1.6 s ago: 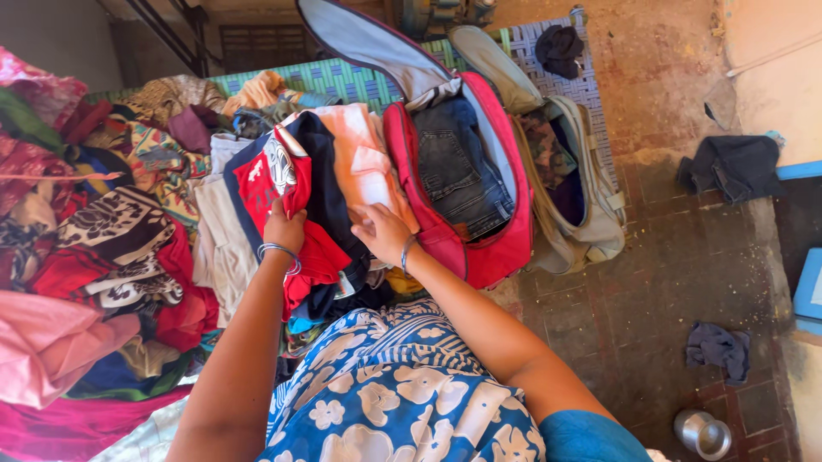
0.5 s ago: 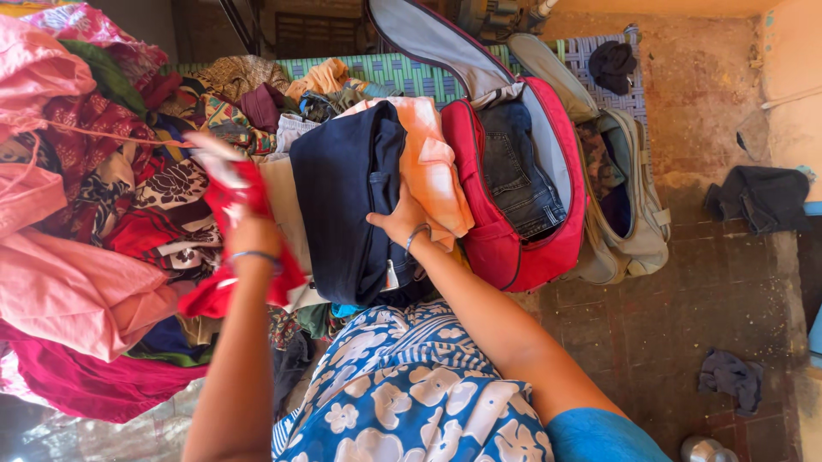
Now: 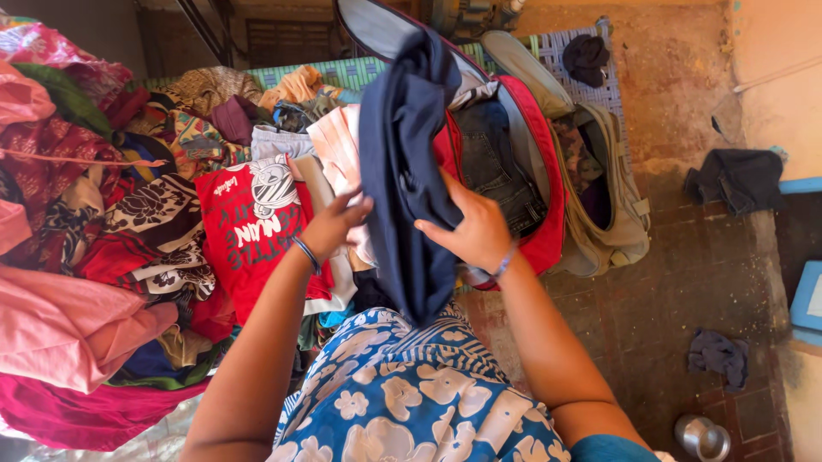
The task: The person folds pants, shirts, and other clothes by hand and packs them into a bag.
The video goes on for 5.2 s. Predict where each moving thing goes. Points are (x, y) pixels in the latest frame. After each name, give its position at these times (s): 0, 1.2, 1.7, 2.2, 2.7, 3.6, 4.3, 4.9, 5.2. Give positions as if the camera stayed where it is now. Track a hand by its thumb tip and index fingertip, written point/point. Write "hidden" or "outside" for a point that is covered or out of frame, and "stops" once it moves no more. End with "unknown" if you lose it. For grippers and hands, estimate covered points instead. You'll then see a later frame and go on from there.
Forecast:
navy blue jeans: (408, 180) (384, 193) (381, 193) (278, 208) (329, 196) (396, 168) (373, 173) (358, 182) (337, 184)
left hand: (356, 216)/(353, 202) (424, 207)/(378, 179) (319, 213)/(314, 200) (106, 248)/(69, 236) (397, 218)/(359, 194) (617, 145)/(619, 87) (509, 143)/(516, 118) (313, 162)/(309, 151) (295, 151)/(289, 150)
right hand: (419, 225)/(437, 164) (437, 206)/(463, 198) (413, 205)/(411, 184) (423, 184)/(414, 156) (550, 159)/(551, 148) (605, 129)/(606, 126) (596, 145)/(589, 143) (607, 135)/(593, 138) (605, 140)/(591, 140)

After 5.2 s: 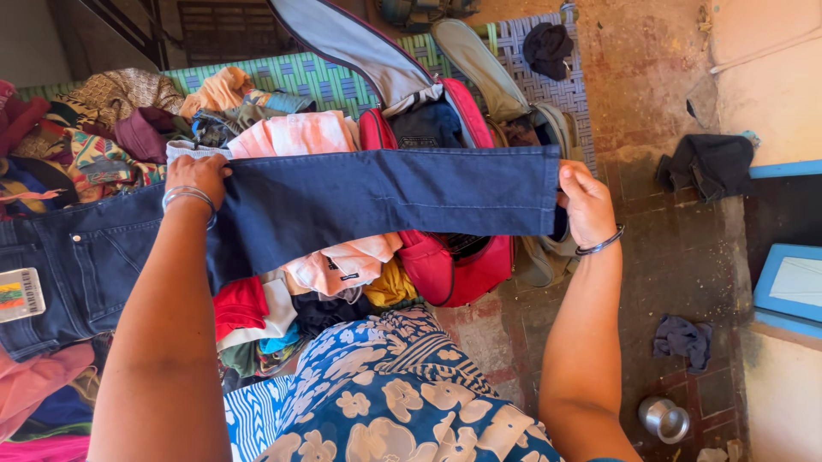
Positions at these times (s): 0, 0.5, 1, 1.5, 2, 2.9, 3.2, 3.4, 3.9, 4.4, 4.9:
navy blue jeans: (276, 212) (270, 211) (270, 213) (269, 213) (271, 216) (186, 253) (196, 244) (197, 244) (190, 249) (176, 263) (128, 292)
left hand: (229, 170)/(224, 167) (224, 194)/(207, 163) (169, 205)/(156, 185) (181, 208)/(171, 186) (273, 270)/(278, 258) (239, 224)/(226, 201) (205, 221)/(184, 203) (224, 223)/(197, 206) (255, 225)/(217, 202) (246, 221)/(223, 200) (250, 307)/(235, 279)
right hand: (566, 169)/(552, 166) (532, 165)/(545, 159) (550, 152)/(559, 146) (551, 152)/(567, 148) (525, 123)/(545, 113) (327, 211)/(327, 192) (362, 192)/(376, 173) (339, 197)/(351, 185) (329, 206)/(332, 192) (301, 228)/(291, 206) (170, 267)/(167, 252)

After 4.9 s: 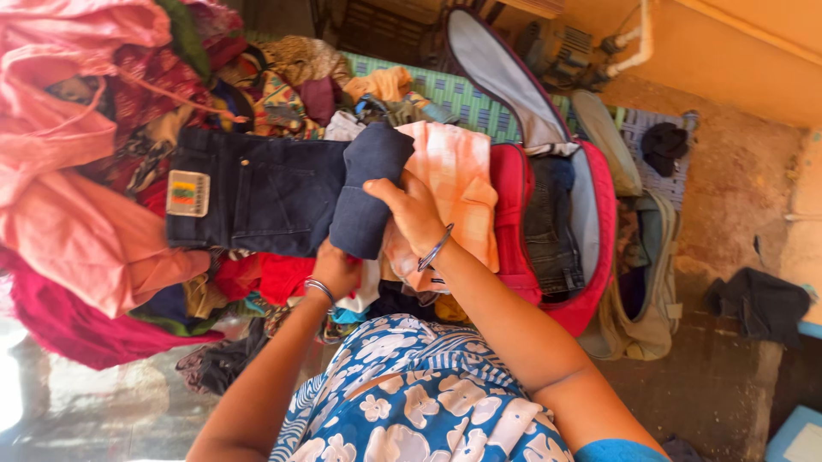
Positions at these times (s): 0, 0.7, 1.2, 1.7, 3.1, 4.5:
navy blue jeans: (293, 193) (263, 199) (266, 196) (264, 197) (557, 243) (605, 184)
left hand: (355, 254)/(355, 223) (278, 224)/(269, 224) (241, 229)/(225, 233) (224, 217)/(230, 221) (558, 243)/(556, 238) (493, 251)/(490, 242)
right hand: (370, 181)/(363, 170) (347, 238)/(350, 221) (341, 227)/(353, 214) (325, 225)/(329, 219) (594, 270)/(586, 227) (638, 219)/(651, 193)

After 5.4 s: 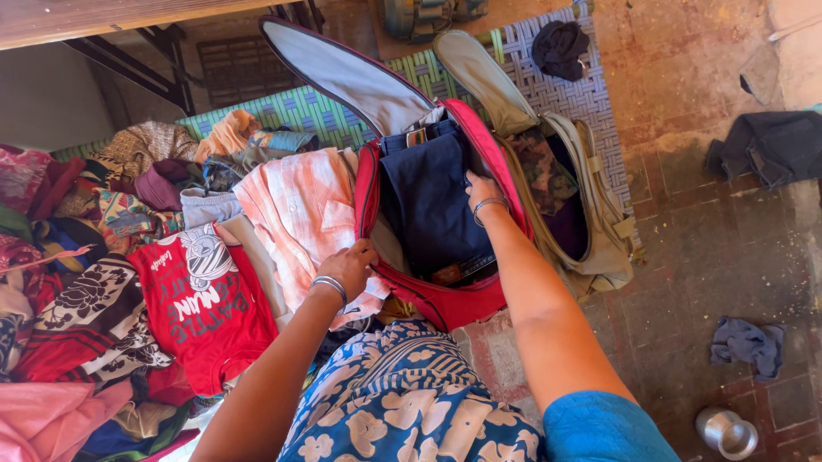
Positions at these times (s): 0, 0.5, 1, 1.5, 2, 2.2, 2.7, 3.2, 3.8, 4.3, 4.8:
navy blue jeans: (430, 203) (439, 195) (438, 186) (431, 174) (421, 177) (416, 179) (423, 176) (424, 184) (427, 183) (427, 188) (427, 197)
left hand: (370, 274)/(373, 266) (371, 268)/(375, 260) (370, 270)/(377, 258) (372, 261)/(378, 247) (380, 266)/(378, 251) (376, 262)/(377, 250) (379, 264)/(377, 250) (377, 264)/(375, 250) (378, 260)/(377, 247) (375, 258)/(375, 245) (313, 197)/(317, 185)
right hand: (469, 190)/(467, 174) (402, 196)/(401, 158) (394, 221)/(379, 173) (388, 205)/(371, 153) (404, 193)/(415, 148) (404, 190)/(414, 136) (412, 260)/(423, 203) (425, 258)/(425, 199) (424, 253)/(434, 200) (409, 255)/(412, 211) (416, 261)/(420, 237)

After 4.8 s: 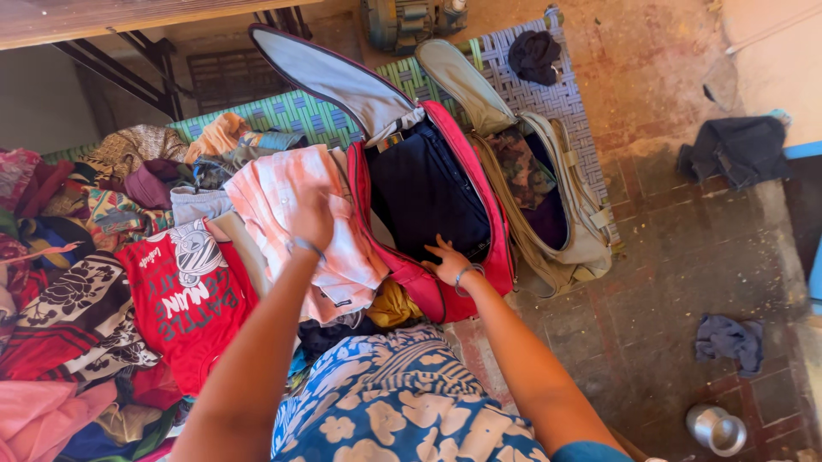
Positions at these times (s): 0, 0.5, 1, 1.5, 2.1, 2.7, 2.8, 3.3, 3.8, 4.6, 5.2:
peach plaid shirt: (308, 231) (321, 233) (323, 243) (315, 258) (354, 285) (350, 257) (365, 253) (438, 211) (447, 202) (428, 201) (437, 209)
left hand: (323, 201)/(326, 190) (290, 183)/(270, 145) (294, 205)/(282, 175) (308, 230)/(282, 179) (323, 315)/(330, 265) (289, 201)/(269, 182) (307, 191)/(290, 181) (411, 156)/(395, 134) (425, 171)/(409, 134) (431, 278)/(426, 247) (415, 302)/(426, 289)
right hand: (421, 265)/(425, 242) (441, 279)/(444, 267) (269, 441)/(268, 427) (248, 388)/(230, 339) (376, 193)/(353, 201) (416, 265)/(396, 260) (438, 271)/(420, 262) (480, 245)/(481, 228) (474, 218)/(489, 205) (470, 216)/(467, 205) (434, 257)/(419, 241)

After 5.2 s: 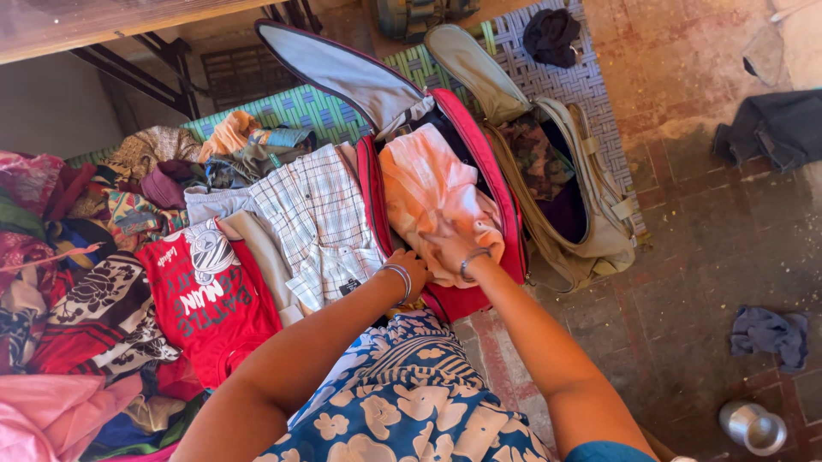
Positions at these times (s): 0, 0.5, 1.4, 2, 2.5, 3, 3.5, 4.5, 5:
peach plaid shirt: (437, 199) (433, 188) (439, 178) (423, 177) (425, 176) (430, 181) (431, 181) (398, 184) (398, 184)
white checked shirt: (319, 225) (319, 225) (319, 225) (319, 225) (319, 225) (319, 225) (319, 225) (338, 229) (338, 284)
left hand: (416, 293)/(427, 279) (405, 263)/(409, 258) (377, 206)/(383, 205) (392, 217)/(392, 203) (382, 213)/(387, 206) (366, 222)/(376, 212) (360, 229)/(379, 213) (304, 209)/(294, 186) (268, 326)/(272, 294)
right hand: (436, 248)/(420, 232) (421, 238)/(415, 214) (377, 170)/(373, 147) (426, 219)/(410, 191) (421, 223)/(412, 183) (413, 245)/(398, 219) (421, 247)/(407, 231) (410, 262)/(408, 253) (339, 287)/(324, 246)

